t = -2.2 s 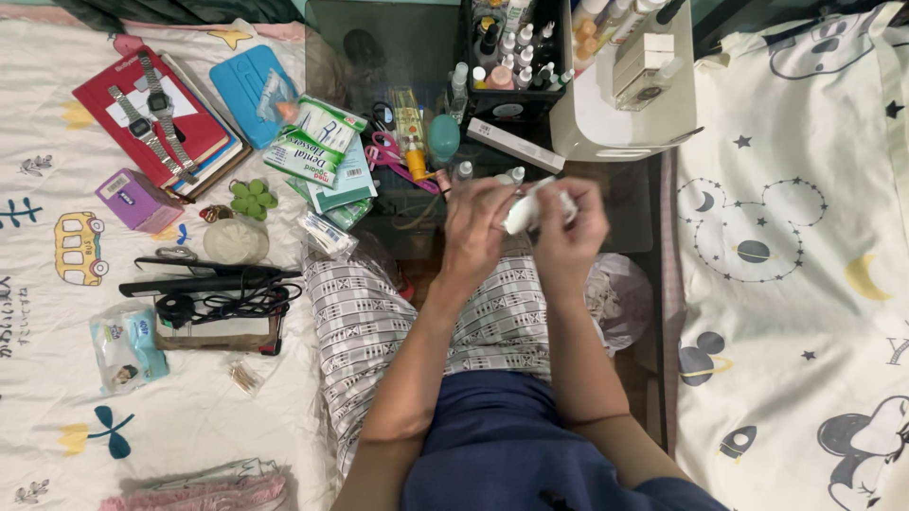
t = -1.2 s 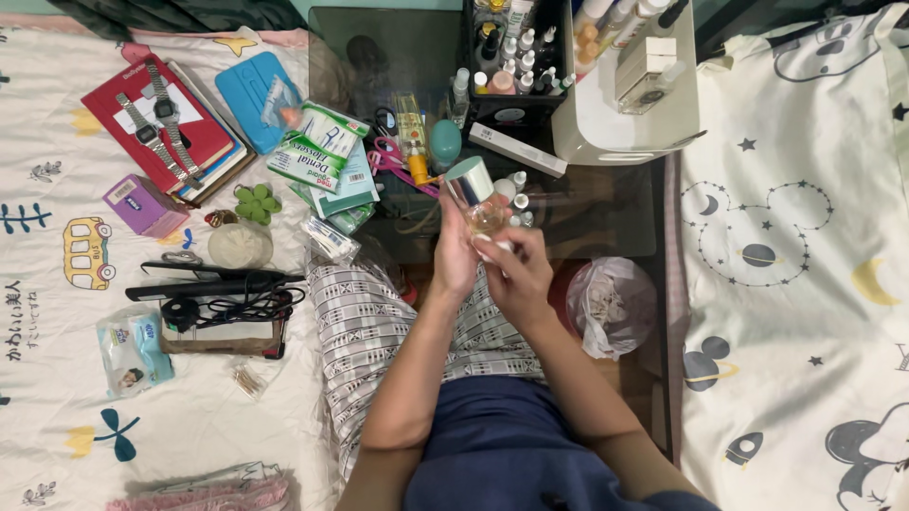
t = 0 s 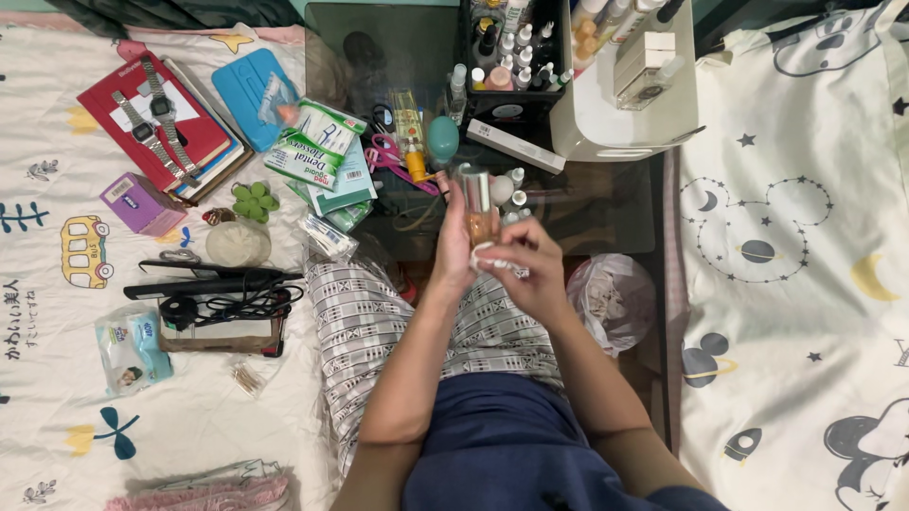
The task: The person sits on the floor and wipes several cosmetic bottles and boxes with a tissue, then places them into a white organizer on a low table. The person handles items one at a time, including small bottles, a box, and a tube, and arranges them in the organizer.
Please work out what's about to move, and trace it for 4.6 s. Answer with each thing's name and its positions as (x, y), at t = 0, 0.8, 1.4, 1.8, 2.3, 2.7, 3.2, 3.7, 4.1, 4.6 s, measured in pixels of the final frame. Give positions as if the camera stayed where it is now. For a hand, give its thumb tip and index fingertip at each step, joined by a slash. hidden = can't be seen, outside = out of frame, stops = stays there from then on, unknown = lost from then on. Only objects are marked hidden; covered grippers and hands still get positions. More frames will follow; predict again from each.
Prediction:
crumpled white tissue: (490, 258) (482, 253) (477, 220) (477, 249) (561, 203) (579, 203) (660, 161) (671, 101) (651, 101) (652, 92)
amber glass perfume bottle with silver cap: (480, 209) (451, 214) (441, 212) (443, 207) (522, 194) (550, 195) (598, 153) (645, 88) (638, 94) (648, 91)
left hand: (446, 180)/(497, 182) (448, 212)/(473, 159) (442, 208)/(457, 159) (464, 207)/(449, 182) (535, 224)/(500, 177) (560, 236)/(532, 166) (545, 211)/(521, 145) (517, 188)/(507, 157) (512, 186)/(502, 157) (500, 182)/(490, 156)
right hand: (481, 266)/(482, 251) (473, 250)/(478, 229) (489, 215)/(470, 212) (485, 236)/(470, 234) (546, 202)/(546, 181) (552, 216)/(559, 184) (623, 166)/(640, 141) (660, 107)/(670, 88) (655, 111)/(652, 90) (644, 97)/(645, 83)

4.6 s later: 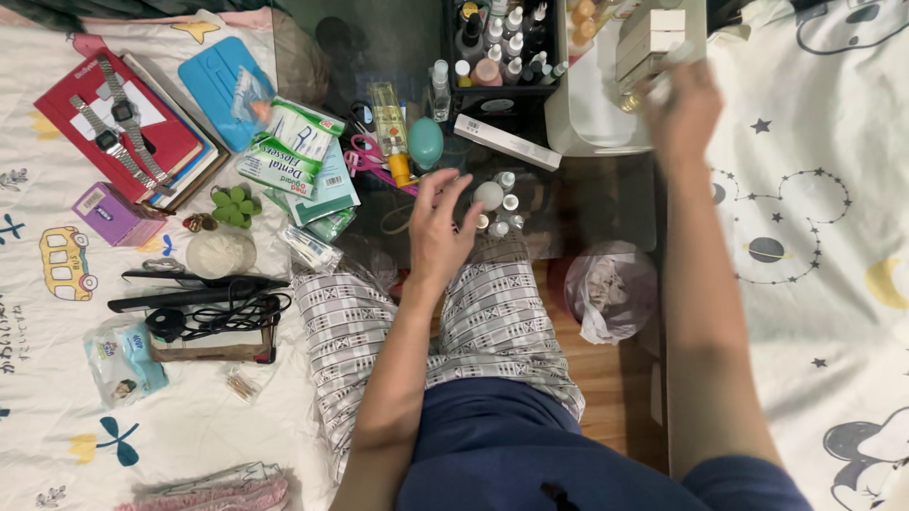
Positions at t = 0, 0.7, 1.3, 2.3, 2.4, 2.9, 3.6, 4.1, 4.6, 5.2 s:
crumpled white tissue: (658, 89) (535, 163) (548, 221) (518, 233) (513, 232) (541, 245) (560, 243) (575, 242) (611, 211) hidden
small clear bottle with white cap: (504, 182) (514, 170) (536, 231) (527, 211) (524, 209) (519, 233) (503, 227) (537, 230) (558, 212) hidden
left hand: (482, 204)/(469, 177) (452, 204)/(439, 198) (530, 254)/(532, 227) (516, 245)/(496, 207) (519, 244)/(496, 209) (515, 246)/(510, 218) (524, 251)/(496, 215) (527, 242)/(534, 213) (542, 238)/(542, 197) (509, 205)/(502, 180)
right hand: (648, 94)/(650, 79) (533, 163)/(527, 151) (578, 188)/(530, 197) (518, 220)/(526, 215) (509, 226)/(517, 220) (544, 220)/(537, 214) (519, 249)/(496, 249) (549, 241)/(556, 212) (577, 212)/(583, 192) (646, 26)/(641, 14)

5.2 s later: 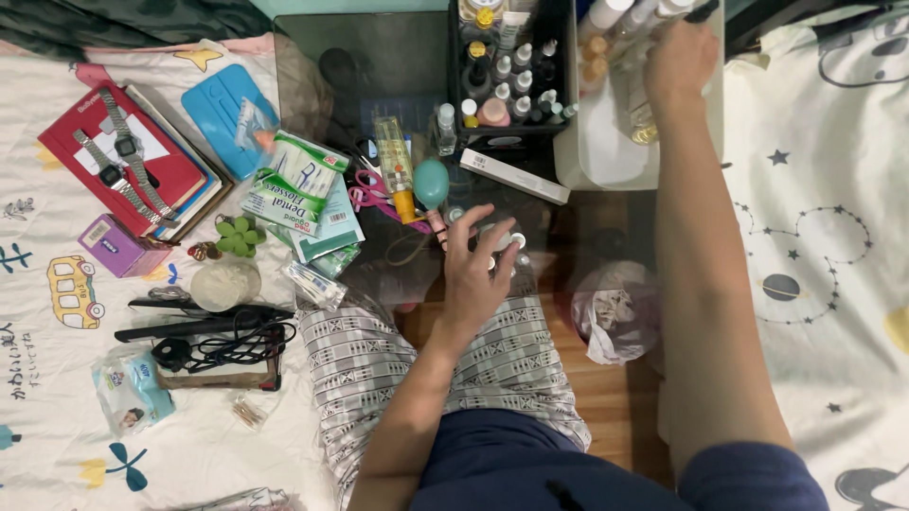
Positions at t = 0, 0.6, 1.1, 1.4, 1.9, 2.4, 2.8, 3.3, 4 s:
crumpled white tissue: hidden hidden (530, 266) (513, 271) (580, 266) (492, 280) (523, 270) (542, 279) (543, 291)
small clear spray bottle with dark label: (521, 261) (521, 261) (524, 269) (526, 273) (529, 280) (482, 250) (512, 256) (525, 270) (515, 286)
left hand: (518, 245)/(511, 221) (502, 238)/(494, 215) (495, 251)/(488, 233) (497, 264)/(492, 244) (516, 288)/(525, 269) (484, 260)/(497, 230) (466, 269)/(512, 228) (507, 272)/(522, 231) (478, 260)/(497, 251)
right hand: (659, 49)/(654, 37) (683, 50)/(684, 37) (519, 278)/(517, 254) (509, 285)/(501, 261) (547, 272)/(546, 242) (492, 306)/(498, 268) (520, 286)/(531, 252) (555, 258)/(539, 239) (531, 286)/(527, 255)

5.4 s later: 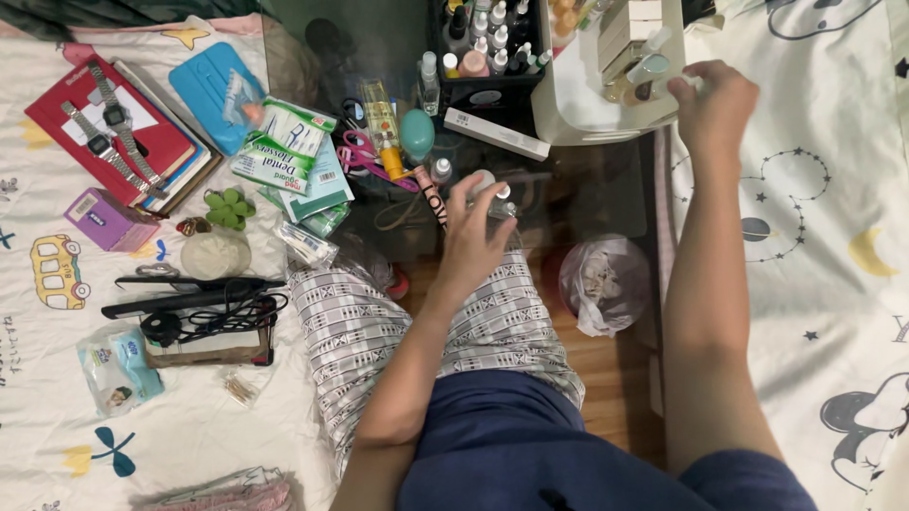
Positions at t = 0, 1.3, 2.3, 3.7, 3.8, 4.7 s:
crumpled white tissue: (692, 84) (532, 196) (599, 224) (503, 212) (521, 210) (559, 165)
small spray bottle with black and gold label: (504, 210) (504, 210) (539, 246) (511, 217) (506, 218) (526, 174)
left hand: (515, 222)/(504, 184) (477, 200)/(467, 177) (512, 232)/(536, 224) (497, 228)/(501, 209) (490, 225)/(501, 205) (499, 170)/(508, 163)
right hand: (673, 87)/(688, 73) (519, 201)/(533, 187) (573, 238)/(561, 221) (519, 220)/(517, 208) (526, 221)/(524, 212) (541, 164)/(533, 152)

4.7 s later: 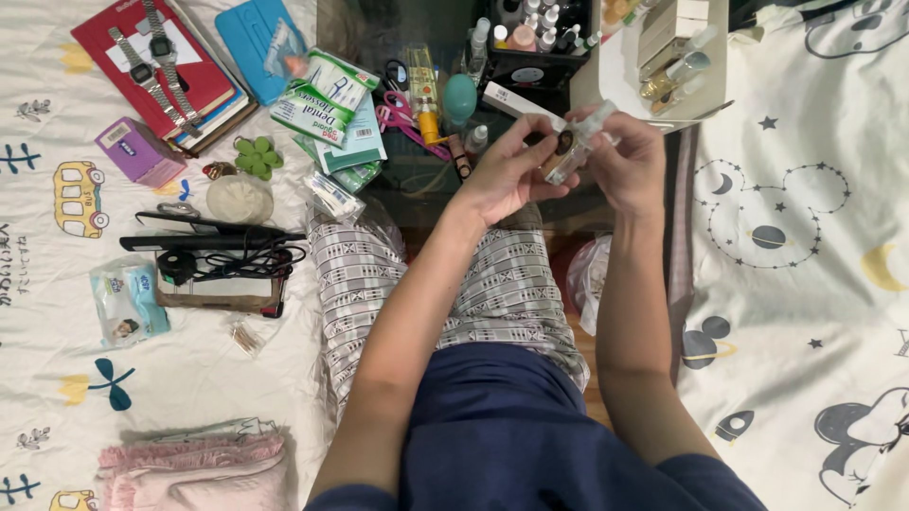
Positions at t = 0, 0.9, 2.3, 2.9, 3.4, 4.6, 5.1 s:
crumpled white tissue: (608, 138) hidden (648, 164) (724, 90) (676, 110) (558, 171) (645, 150)
small spray bottle with black and gold label: (572, 145) (538, 91) (606, 156) (690, 87) (669, 107) (690, 102) (690, 102)
frosted dropper bottle with white bulb: (532, 174) (532, 174) (532, 174) (532, 174) (532, 174) (544, 179) (576, 166)
left hand: (547, 138)/(554, 135) (510, 92)/(517, 88) (586, 177)/(586, 146) (576, 151)/(575, 121) (550, 141)/(542, 145) (545, 156)/(541, 150) (580, 182)/(579, 139)
right hand: (590, 136)/(584, 122) (480, 239)/(482, 231) (624, 167)/(634, 143) (708, 96)/(717, 82) (682, 115)/(677, 103) (548, 182)/(549, 161) (639, 135)/(623, 114)

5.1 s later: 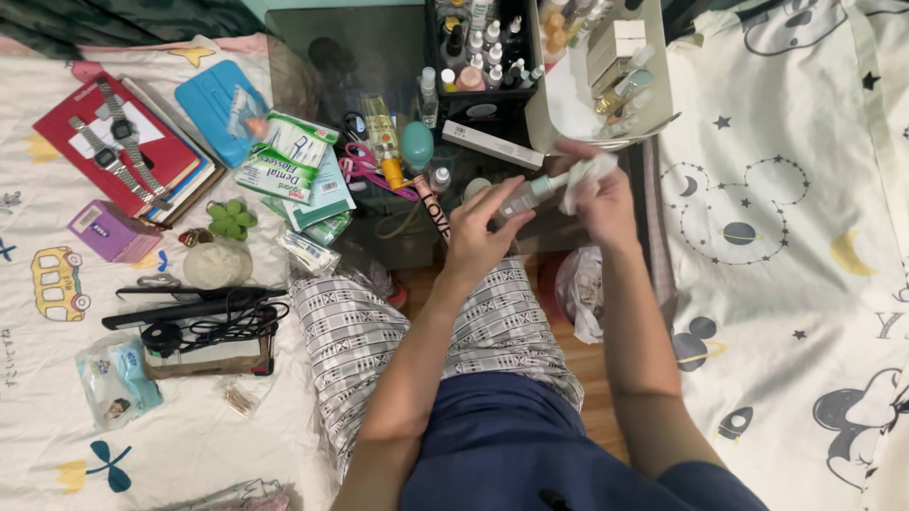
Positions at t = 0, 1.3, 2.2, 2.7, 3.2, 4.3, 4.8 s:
crumpled white tissue: (587, 177) (531, 211) (527, 186) (502, 197) (483, 231) (488, 197) (440, 179)
frosted dropper bottle with white bulb: (525, 199) (497, 237) (501, 197) (477, 188) (452, 191) (437, 166) (304, 147)
left hand: (531, 214)/(521, 176) (474, 222)/(508, 246) (476, 198)/(512, 213) (475, 202)/(481, 178) (446, 193)/(457, 168) (425, 149)/(433, 113) (307, 161)/(269, 115)
right hand: (578, 165)/(561, 145) (528, 219)/(502, 209) (537, 169)/(511, 148) (495, 197)/(491, 166) (502, 210)/(490, 191) (491, 216)/(492, 169) (446, 197)/(439, 149)

